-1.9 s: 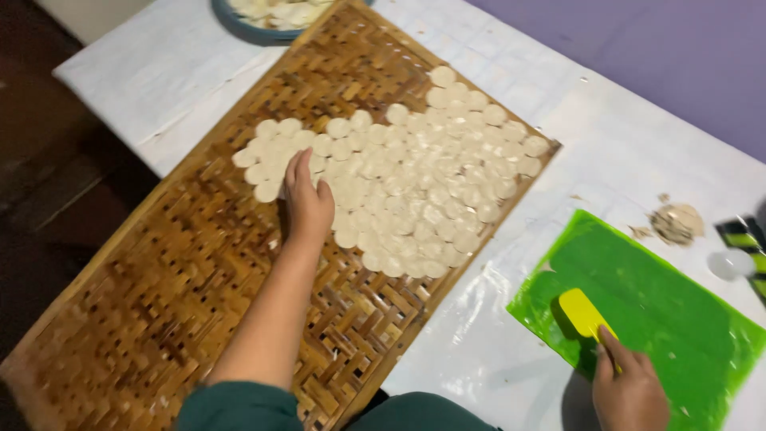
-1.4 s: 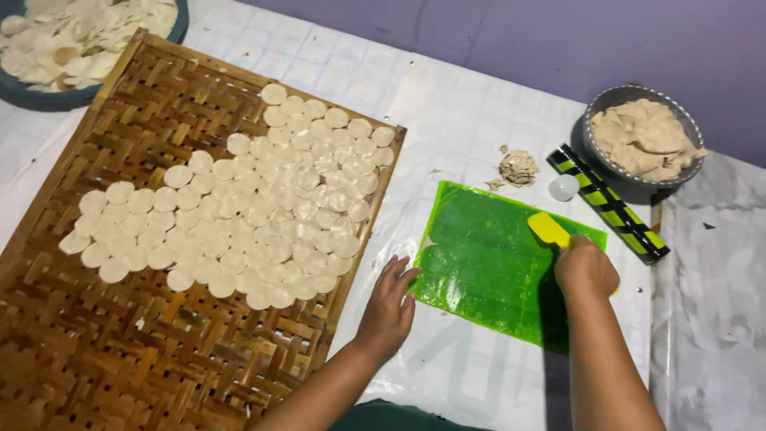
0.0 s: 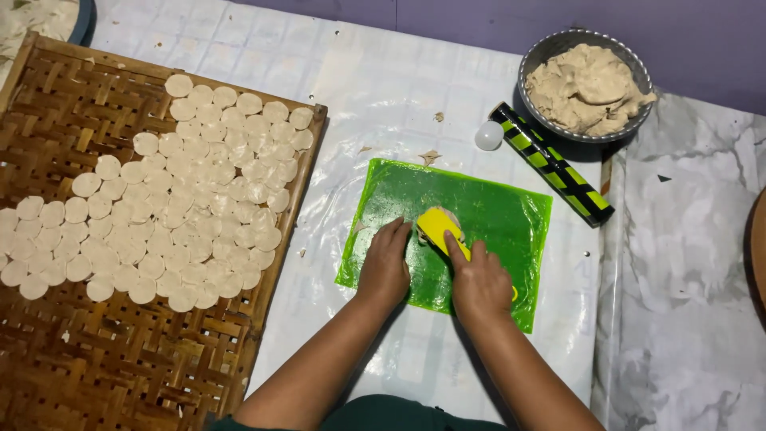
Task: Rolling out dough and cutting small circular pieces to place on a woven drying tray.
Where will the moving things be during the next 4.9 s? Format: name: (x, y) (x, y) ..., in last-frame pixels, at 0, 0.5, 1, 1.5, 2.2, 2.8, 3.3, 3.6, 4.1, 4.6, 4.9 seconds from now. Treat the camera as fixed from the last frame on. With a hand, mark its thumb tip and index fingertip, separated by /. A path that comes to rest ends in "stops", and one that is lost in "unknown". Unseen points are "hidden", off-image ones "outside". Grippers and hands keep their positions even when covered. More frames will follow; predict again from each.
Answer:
yellow plastic spatula: (455, 243) (460, 228) (544, 232) (673, 315) (672, 309) stops
green and black striped rolling pin: (552, 165) (552, 165) (552, 165) (552, 165) (455, 237) (442, 221) (448, 217) (444, 233) (437, 255) (446, 219) (440, 224)
beige portion of dough: (436, 225) (438, 231) (456, 233) (456, 233) (456, 233) (442, 230) (447, 225) (453, 215) (446, 231) (442, 237) (441, 238)
left hand: (395, 255)/(408, 223) (384, 264)/(396, 223) (430, 244)/(422, 210) (415, 237)/(390, 200) (424, 209)/(419, 174) (414, 176)/(410, 152) (418, 173)/(408, 139) (416, 213)/(410, 185) (403, 257)/(400, 225) (416, 178)/(408, 154) (410, 188)/(405, 161)
right hand: (469, 270)/(446, 235) (487, 259)/(454, 230) (558, 265)/(555, 229) (630, 261)/(644, 234) (515, 258)/(500, 224) (472, 194)/(484, 172) (478, 182)/(497, 156) (473, 228)/(500, 199) (462, 277)/(492, 241) (473, 184)/(490, 159) (468, 195)/(487, 170)

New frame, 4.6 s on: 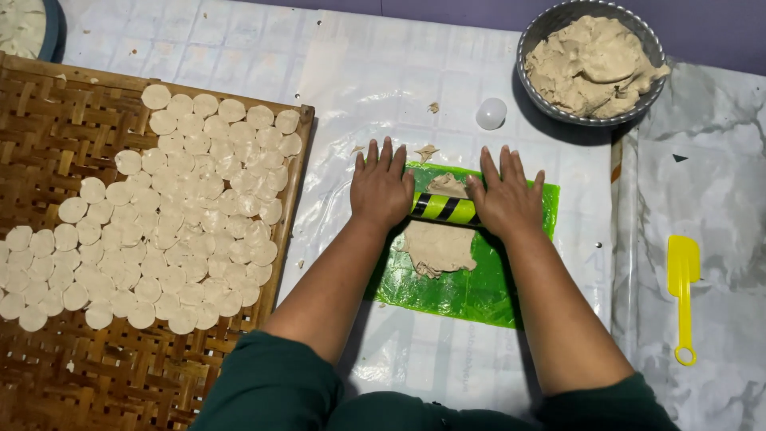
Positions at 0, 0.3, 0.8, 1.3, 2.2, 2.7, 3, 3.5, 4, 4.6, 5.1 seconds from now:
green and black striped rolling pin: (445, 210) (439, 214) (448, 238) (441, 259) (429, 298) (442, 242) (442, 238) (444, 201) (444, 226) (444, 197) (445, 220)
beige portion of dough: (440, 233) (439, 235) (448, 221) (444, 230) (435, 261) (438, 258) (437, 253) (438, 245) (438, 250) stops
left hand: (409, 172)/(400, 146) (404, 184)/(397, 155) (405, 179)/(389, 153) (402, 222)/(394, 187) (384, 299)/(383, 267) (403, 204)/(396, 173) (397, 226)/(389, 193) (409, 170)/(400, 145) (416, 244)/(407, 210) (415, 209)/(414, 174) (415, 228)/(414, 196)
right hand: (470, 175)/(487, 146) (465, 187)/(484, 159) (488, 195)/(507, 170) (479, 228)/(489, 202) (473, 308)/(483, 278) (481, 208)/(493, 179) (470, 250)/(487, 220) (471, 178)/(490, 153) (452, 193)/(451, 163) (490, 179)/(498, 190) (481, 208)/(493, 208)

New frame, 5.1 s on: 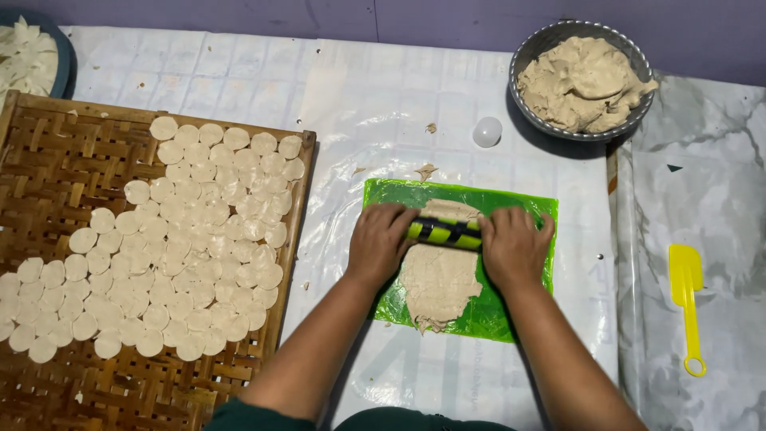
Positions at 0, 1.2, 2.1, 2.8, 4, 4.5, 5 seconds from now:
green and black striped rolling pin: (446, 232) (437, 229) (444, 188) (440, 241) (439, 271) (431, 304) (420, 340)
beige portion of dough: (442, 265) (438, 256) (440, 256) (439, 245) (439, 243) (436, 253) (431, 262)
left hand: (417, 241)/(415, 210) (404, 230)/(396, 198) (412, 147)/(395, 123) (404, 205)/(401, 176) (398, 215)/(387, 180) (390, 278)/(385, 250) (362, 345)/(374, 317)
right hand: (482, 219)/(493, 219) (468, 232)/(491, 199) (474, 207)/(477, 180) (472, 224)/(489, 193) (476, 224)/(495, 195) (466, 283)/(476, 252) (462, 360)/(473, 316)

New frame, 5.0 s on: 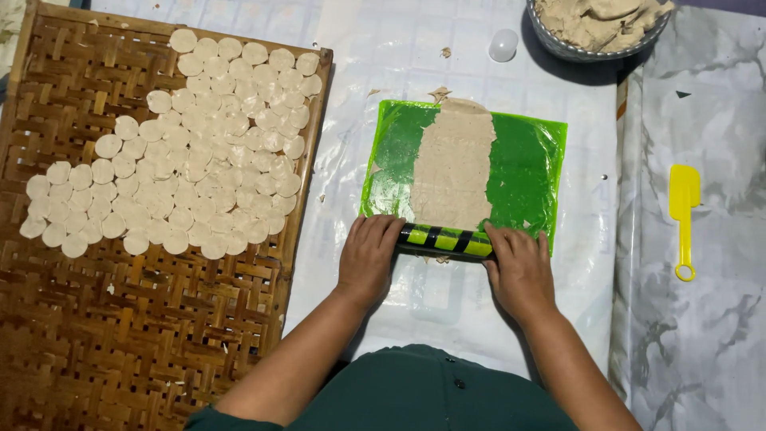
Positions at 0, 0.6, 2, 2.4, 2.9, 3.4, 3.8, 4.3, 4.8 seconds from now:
yellow plastic spatula: (685, 217) (685, 217) (685, 217) (685, 217) (685, 217) (685, 217) (680, 194) (568, 125) (479, 82)
green and black striped rolling pin: (443, 241) (452, 219) (465, 148) (458, 161) (462, 122) (465, 115) (470, 106) (457, 61) (439, 66)
left hand: (387, 245)/(400, 218) (422, 208)/(413, 177) (436, 92)/(425, 66) (419, 140)/(417, 110) (434, 68)/(427, 51) (440, 102)/(433, 64) (443, 74)/(444, 49) (436, 76)/(423, 51) (421, 78)/(408, 42)
right hand: (481, 262)/(494, 218) (489, 215)/(514, 185) (499, 92)/(513, 72) (477, 155)/(495, 127) (489, 73)/(501, 67) (646, 167)/(668, 148) (664, 226)/(690, 201) (573, 143)/(574, 134) (479, 96)/(482, 97)

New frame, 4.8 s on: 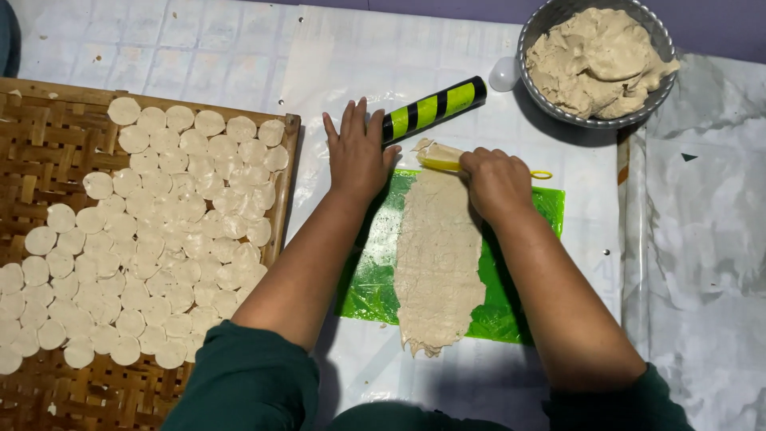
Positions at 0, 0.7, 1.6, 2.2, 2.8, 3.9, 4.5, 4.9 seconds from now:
yellow plastic spatula: (461, 166) (451, 367) (528, 410) (537, 343) (511, 176) (511, 243) (533, 178) (711, 194)
left hand: (396, 152)/(378, 113) (407, 398)/(409, 388) (435, 399)/(432, 390) (390, 297)/(392, 290) (429, 195)/(431, 175) (414, 215)/(411, 207) (392, 220)/(388, 207) (379, 222)/(376, 213)
right hand: (461, 172)/(465, 173) (460, 352)/(464, 345) (535, 388)/(535, 378) (542, 331)/(544, 320) (506, 176)/(528, 177) (517, 250)/(519, 239) (518, 178)/(521, 166) (685, 215)/(689, 207)

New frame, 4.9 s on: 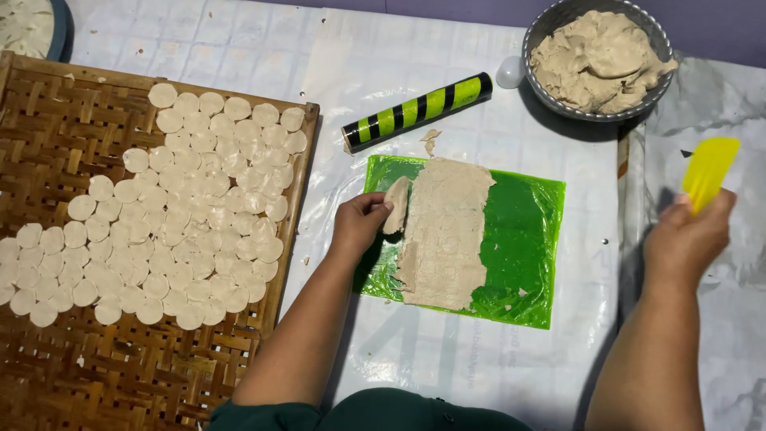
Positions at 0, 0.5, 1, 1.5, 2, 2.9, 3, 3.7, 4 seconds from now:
yellow plastic spatula: (704, 186) (681, 239) (682, 268) stops
green and black striped rolling pin: (418, 111) (418, 111) (436, 112) (420, 225) (428, 208) (432, 217) (431, 205) (436, 180) (435, 162)
left hand: (391, 206)/(389, 199) (406, 200)/(388, 178) (390, 130)/(395, 108) (382, 239)/(389, 207) (397, 167)/(393, 143) (387, 212)/(378, 179) (392, 182)/(384, 152) (398, 162)/(389, 131) (404, 167)/(397, 120)
right hand: (681, 208)/(684, 200) (668, 252)/(700, 245) (646, 232)/(647, 220) (458, 251)/(451, 215) (451, 181)/(461, 160) (445, 229)/(470, 193) (452, 194)/(476, 163) (450, 186)/(470, 153) (453, 170)/(470, 124)

